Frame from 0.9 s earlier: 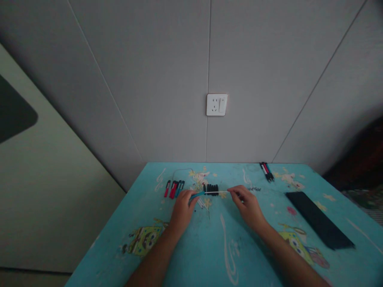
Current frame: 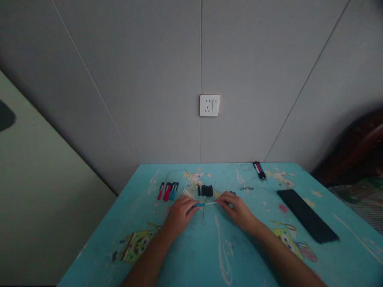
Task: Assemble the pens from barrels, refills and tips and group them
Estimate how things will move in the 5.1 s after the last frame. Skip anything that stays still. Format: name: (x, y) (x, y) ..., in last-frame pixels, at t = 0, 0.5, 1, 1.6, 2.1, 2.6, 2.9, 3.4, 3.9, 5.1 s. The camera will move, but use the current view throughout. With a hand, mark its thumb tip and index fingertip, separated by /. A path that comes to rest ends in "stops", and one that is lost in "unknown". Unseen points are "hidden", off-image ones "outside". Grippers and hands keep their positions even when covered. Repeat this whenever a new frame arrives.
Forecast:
blue pen barrel: (198, 206) (204, 210) (206, 210) (208, 209) (204, 208) (202, 207) (207, 209) (206, 201) (203, 196) (204, 202)
white pen refill: (211, 203) (214, 203) (216, 203) (216, 202) (215, 203) (221, 196) (218, 196) (218, 198) (218, 194) (222, 204)
left hand: (199, 208)/(200, 205) (205, 215)/(208, 208) (206, 214)/(211, 210) (207, 214)/(212, 210) (204, 212)/(209, 207) (205, 211)/(206, 206) (204, 209)/(206, 209) (203, 200)/(205, 200) (202, 200)/(205, 193) (204, 203)/(210, 197)
right hand: (221, 202)/(216, 204) (220, 200)/(216, 200) (221, 200)/(216, 202) (219, 201)/(216, 206) (219, 202)/(214, 203) (228, 195)/(224, 195) (222, 198)/(219, 199) (220, 198)/(216, 199) (228, 190)/(223, 191) (231, 207)/(226, 205)

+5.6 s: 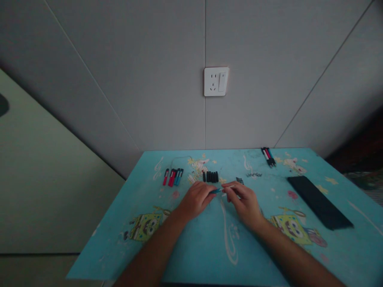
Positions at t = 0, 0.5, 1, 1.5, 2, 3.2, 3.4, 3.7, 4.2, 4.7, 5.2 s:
blue pen barrel: (215, 191) (215, 192) (215, 192) (213, 194) (215, 193) (216, 193) (214, 194) (210, 187) (208, 184) (214, 189) (215, 189)
white pen refill: (227, 188) (226, 186) (228, 184) (225, 186) (227, 188) (226, 190) (224, 191) (236, 181) (218, 188) stops
left hand: (215, 197)/(217, 190) (217, 197)/(218, 192) (216, 196)/(218, 190) (218, 197)/(219, 191) (217, 196)/(219, 191) (217, 197)/(219, 191) (217, 199)/(219, 194) (212, 190)/(214, 186) (210, 187)/(212, 183) (213, 192)/(217, 187) (214, 194)/(217, 189)
right hand: (227, 190)/(222, 190) (228, 186)/(223, 185) (227, 184)/(226, 190) (226, 186)/(226, 194) (226, 189)/(226, 195) (227, 187)/(223, 191) (221, 194)/(216, 197) (238, 182)/(229, 186) (223, 192)/(220, 194) (225, 190)/(220, 176) (221, 191)/(217, 187)

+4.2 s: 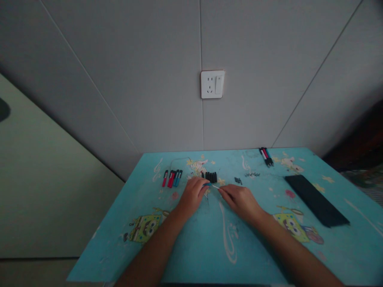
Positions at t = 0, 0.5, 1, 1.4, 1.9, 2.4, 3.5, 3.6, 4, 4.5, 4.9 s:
blue pen barrel: (207, 185) (212, 189) (214, 189) (208, 186) (213, 190) (210, 188) (211, 194) (214, 195) (213, 196) (212, 191) (212, 192)
white pen refill: (217, 188) (221, 189) (218, 189) (218, 184) (223, 188) (233, 180) (237, 197) (229, 195) (225, 188) (223, 185) (222, 184)
left hand: (208, 188)/(211, 183) (212, 193)/(215, 188) (213, 194)/(216, 190) (210, 189)/(212, 185) (214, 194)/(216, 189) (211, 192)/(214, 185) (213, 197)/(215, 192) (215, 199)/(217, 193) (217, 201)/(218, 194) (215, 196)/(216, 189) (216, 197)/(217, 189)
right hand: (222, 192)/(218, 194) (223, 190)/(218, 177) (219, 191)/(216, 188) (222, 187)/(219, 180) (221, 188)/(218, 189) (234, 184)/(227, 182) (230, 200)/(223, 195) (229, 197)/(223, 194) (222, 193)/(217, 189) (223, 188)/(220, 186) (225, 186)/(223, 185)

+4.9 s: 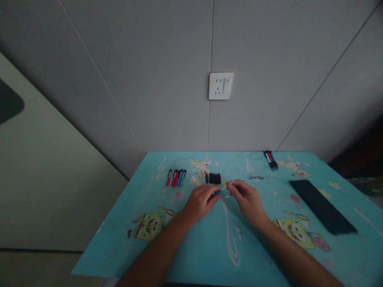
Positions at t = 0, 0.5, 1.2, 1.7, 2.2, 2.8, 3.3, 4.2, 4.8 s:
right hand: (230, 187)/(228, 186) (230, 188)/(227, 188) (230, 188)/(228, 190) (230, 187)/(228, 191) (230, 188)/(227, 190) (229, 187)/(229, 194) (226, 191)/(227, 194) (230, 186)/(227, 183) (233, 182)/(230, 186)

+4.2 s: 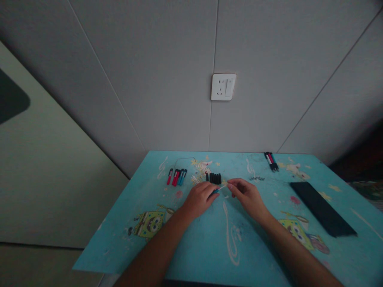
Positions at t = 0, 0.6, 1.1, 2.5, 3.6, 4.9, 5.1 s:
blue pen barrel: (214, 192) (215, 192) (204, 180) (214, 189) hidden hidden hidden
white pen refill: (223, 187) (223, 187) (207, 173) (219, 188) (219, 189) (210, 178) (201, 171)
left hand: (219, 195)/(221, 190) (219, 195)/(221, 189) (207, 182)/(208, 176) (215, 192)/(215, 192) (215, 192)/(214, 194) (205, 183)/(209, 179) (198, 178)/(201, 174)
right hand: (230, 186)/(228, 184) (234, 183)/(231, 186) (244, 180)/(243, 177) (229, 189)/(225, 188) (230, 189)/(225, 188) (222, 185)/(220, 177) (222, 185)/(220, 179)

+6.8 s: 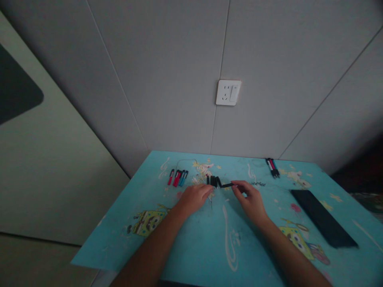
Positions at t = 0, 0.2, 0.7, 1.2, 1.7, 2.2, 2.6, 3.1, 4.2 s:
blue pen barrel: hidden hidden hidden hidden hidden (213, 193) (210, 192) (209, 182) (210, 184)
black pen grip tip: (227, 185) (227, 185) (228, 186) (228, 185) (219, 191) (220, 193) (223, 191) (223, 193) (221, 196)
left hand: (211, 191)/(214, 189) (211, 192)/(214, 189) (211, 191)/(214, 188) (212, 192)/(214, 188) (214, 195)/(215, 192) (214, 197)/(219, 189) (216, 195)/(215, 192) (204, 177)/(200, 170) (204, 178)/(200, 174)
right hand: (235, 187)/(232, 183) (235, 188)/(231, 183) (235, 188)/(232, 184) (235, 188)/(232, 183) (227, 193)/(224, 190) (227, 193)/(226, 197) (227, 193)/(223, 186) (225, 195)/(222, 195) (222, 197)/(217, 197)

